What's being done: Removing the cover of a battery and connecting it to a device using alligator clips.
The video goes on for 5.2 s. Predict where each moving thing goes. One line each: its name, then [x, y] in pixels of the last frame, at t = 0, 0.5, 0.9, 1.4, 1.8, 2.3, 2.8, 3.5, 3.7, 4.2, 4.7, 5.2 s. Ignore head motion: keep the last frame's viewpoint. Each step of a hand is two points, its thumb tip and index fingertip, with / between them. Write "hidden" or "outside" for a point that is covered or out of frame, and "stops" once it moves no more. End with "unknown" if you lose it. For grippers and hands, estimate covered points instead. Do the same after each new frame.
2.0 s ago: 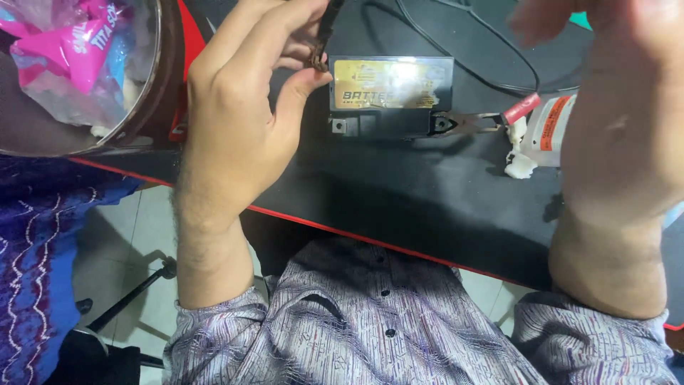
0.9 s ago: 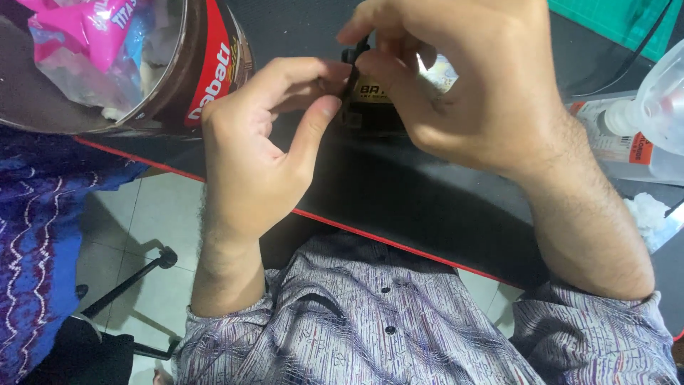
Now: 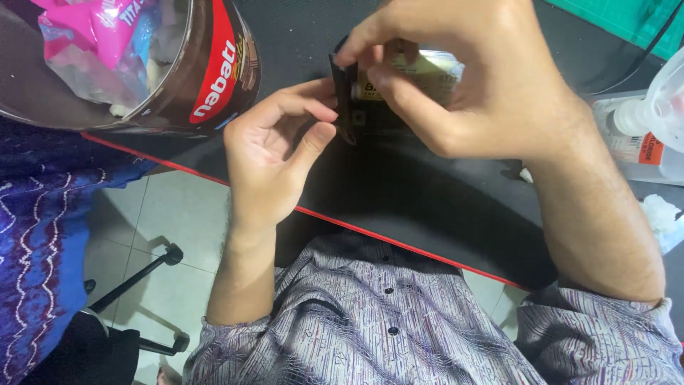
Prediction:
black alligator clip: [345, 109] [352, 119] [357, 122] [351, 119] [339, 113] [338, 111] [331, 110] [336, 118] stops
black charger cable: [341, 45] [363, 34] [372, 30] [380, 39] [383, 61] [383, 75] [379, 84] [385, 96] [387, 94] [407, 86] stops
left hand: [335, 120]/[333, 118] [361, 138]/[328, 73] [368, 145]/[342, 47] [345, 134]/[332, 64] [328, 124]/[312, 71] [324, 114]/[301, 87] [320, 107]/[295, 99] [317, 115]/[297, 115] [319, 116]/[299, 109] [322, 118]/[312, 98] [328, 117]/[319, 100] [329, 115]/[319, 104]
right hand: [388, 66]/[349, 66] [383, 28]/[373, 19] [414, 3]/[380, 19] [389, 28]/[366, 4] [393, 57]/[400, 66] [391, 67]/[400, 84] [387, 69]/[394, 86] [392, 73]/[406, 86] [395, 74]/[409, 83] [510, 87]/[488, 90] [499, 124]/[495, 118] [508, 114]/[500, 117]

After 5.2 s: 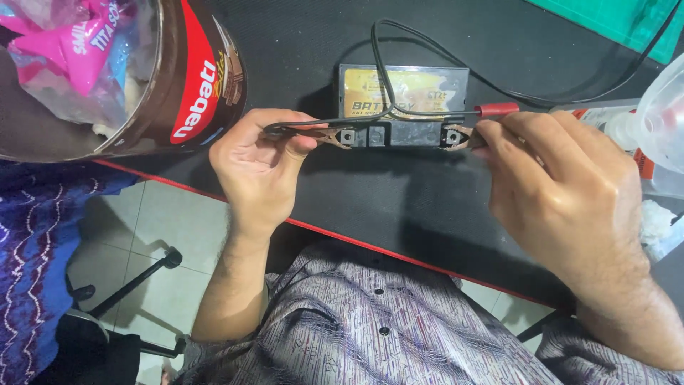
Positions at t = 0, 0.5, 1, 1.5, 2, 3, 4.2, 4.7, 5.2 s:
battery with gold label: [403, 106] [403, 106] [392, 103] [381, 83] [387, 69] outside outside stops
black alligator clip: [323, 135] [318, 132] [317, 126] [302, 70] [303, 41] hidden hidden hidden hidden
red alligator clip: [470, 138] [472, 135] [461, 137] [452, 139] [445, 141] outside outside stops
black charger cable: [390, 107] [390, 107] [390, 101] [380, 71] [383, 53] outside outside stops
left hand: [314, 134]/[305, 121] [339, 159]/[306, 94] [366, 145]/[340, 58] [389, 143]/[308, 82] [416, 146]/[305, 69] [419, 15]/outside [438, 89]/outside [550, 239]/[572, 210] [619, 323]/[649, 299]
right hand: [496, 130]/[488, 133] [481, 142]/[485, 136] [418, 157]/[428, 54] [394, 145]/[443, 50] [460, 223]/[470, 219] [428, 186]/[428, 143] [553, 344]/[514, 313] outside outside

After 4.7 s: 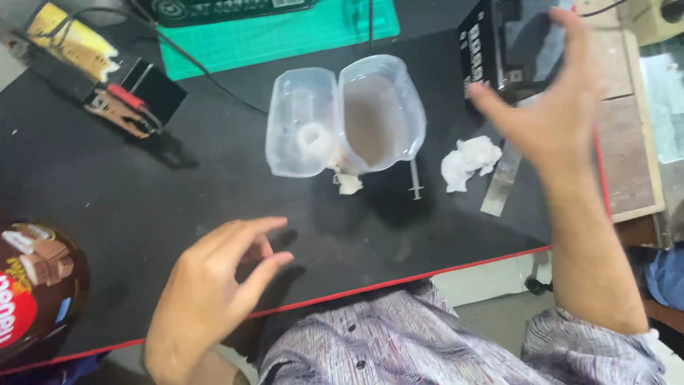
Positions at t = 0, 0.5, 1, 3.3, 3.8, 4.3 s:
black battery: [513, 51] [498, 78] [428, 228] [218, 301] [220, 299] [229, 298]
metal ruler: [507, 166] [507, 166] [507, 166] hidden hidden [548, 200]
black battery cover: [537, 43] [518, 68] [433, 217] [211, 295] [215, 293] [224, 292]
left hand: [287, 260]/[286, 229] [388, 283]/[394, 248] [390, 295]/[347, 252] [254, 314]/[194, 277] [254, 312]/[195, 277] [251, 313]/[199, 282]
right hand: [482, 83]/[561, 14] [464, 111]/[539, 42] [422, 259]/[456, 172] unknown

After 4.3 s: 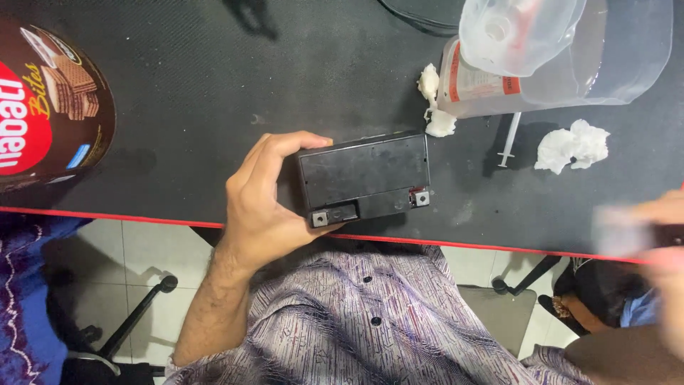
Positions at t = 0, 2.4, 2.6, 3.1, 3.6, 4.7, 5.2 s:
black battery: [366, 179] [362, 196] [362, 196] [361, 182] stops
metal ruler: [647, 233] [465, 253] [524, 252] [526, 211] [515, 205] [521, 207] [478, 200]
black battery cover: [364, 169] [362, 187] [362, 187] [361, 172] stops
left hand: [355, 207]/[320, 147] [372, 304]/[382, 291] [387, 311]/[381, 296] [341, 206]/[318, 142] [349, 206]/[315, 150] [348, 205]/[314, 147] [308, 198]/[311, 152]
right hand: [597, 247]/[602, 230] [463, 332]/[479, 273] [393, 301]/[385, 260] [483, 177]/[477, 156] [491, 173]/[481, 155] [487, 175]/[488, 151] [479, 191]/[472, 166]

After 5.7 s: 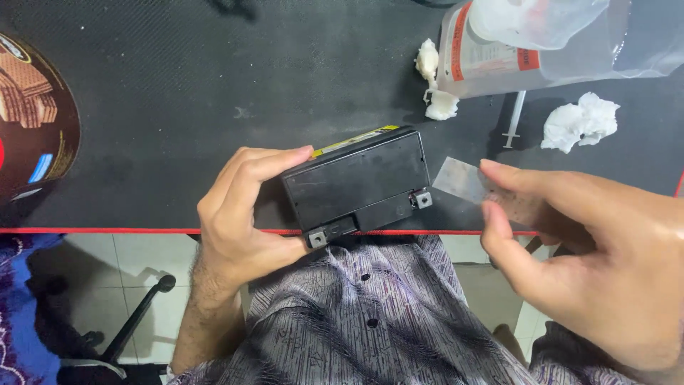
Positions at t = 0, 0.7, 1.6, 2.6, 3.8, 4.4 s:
black battery: [357, 185] [358, 185] [378, 189] [375, 186] [377, 183] [382, 180]
metal ruler: [524, 210] [507, 209] [507, 191] [535, 191] stops
black battery cover: [357, 179] [358, 179] [380, 176] [377, 175] [376, 173] [384, 170]
left hand: [323, 202]/[300, 155] [353, 246]/[310, 156] [390, 208]/[384, 136] [390, 212]/[378, 137] [375, 189]/[370, 143] [381, 182]/[376, 141]
right hand: [494, 204]/[491, 165] [493, 196]/[488, 176] [495, 173]/[495, 152] [479, 167]/[480, 146] [485, 163]/[485, 139] [477, 166]/[479, 143]

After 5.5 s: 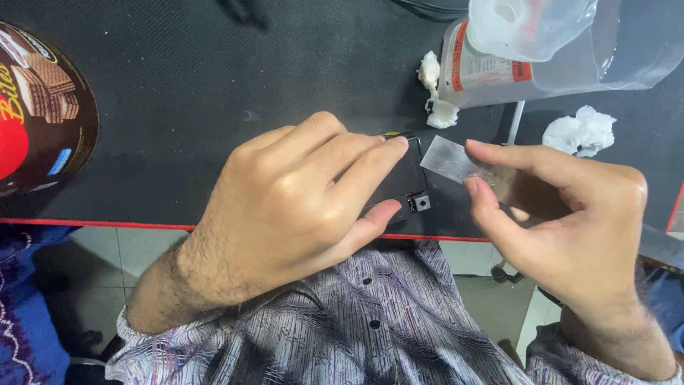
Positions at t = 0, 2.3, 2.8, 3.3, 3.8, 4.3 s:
black battery: [393, 184] [399, 196] [387, 195] [355, 204] stops
black battery cover: [395, 174] hidden [387, 189] [361, 190] [351, 180] [297, 109]
left hand: [388, 194]/[389, 147] [407, 195]/[423, 124] [409, 200]/[413, 127] [338, 206]/[308, 160] [303, 227]/[289, 185] [217, 109]/[239, 112]
right hand: [474, 175]/[476, 152] [584, 240]/[602, 222] [407, 205]/[426, 176] [413, 198]/[446, 174] [433, 179]/[431, 155] [415, 132]/[410, 82]

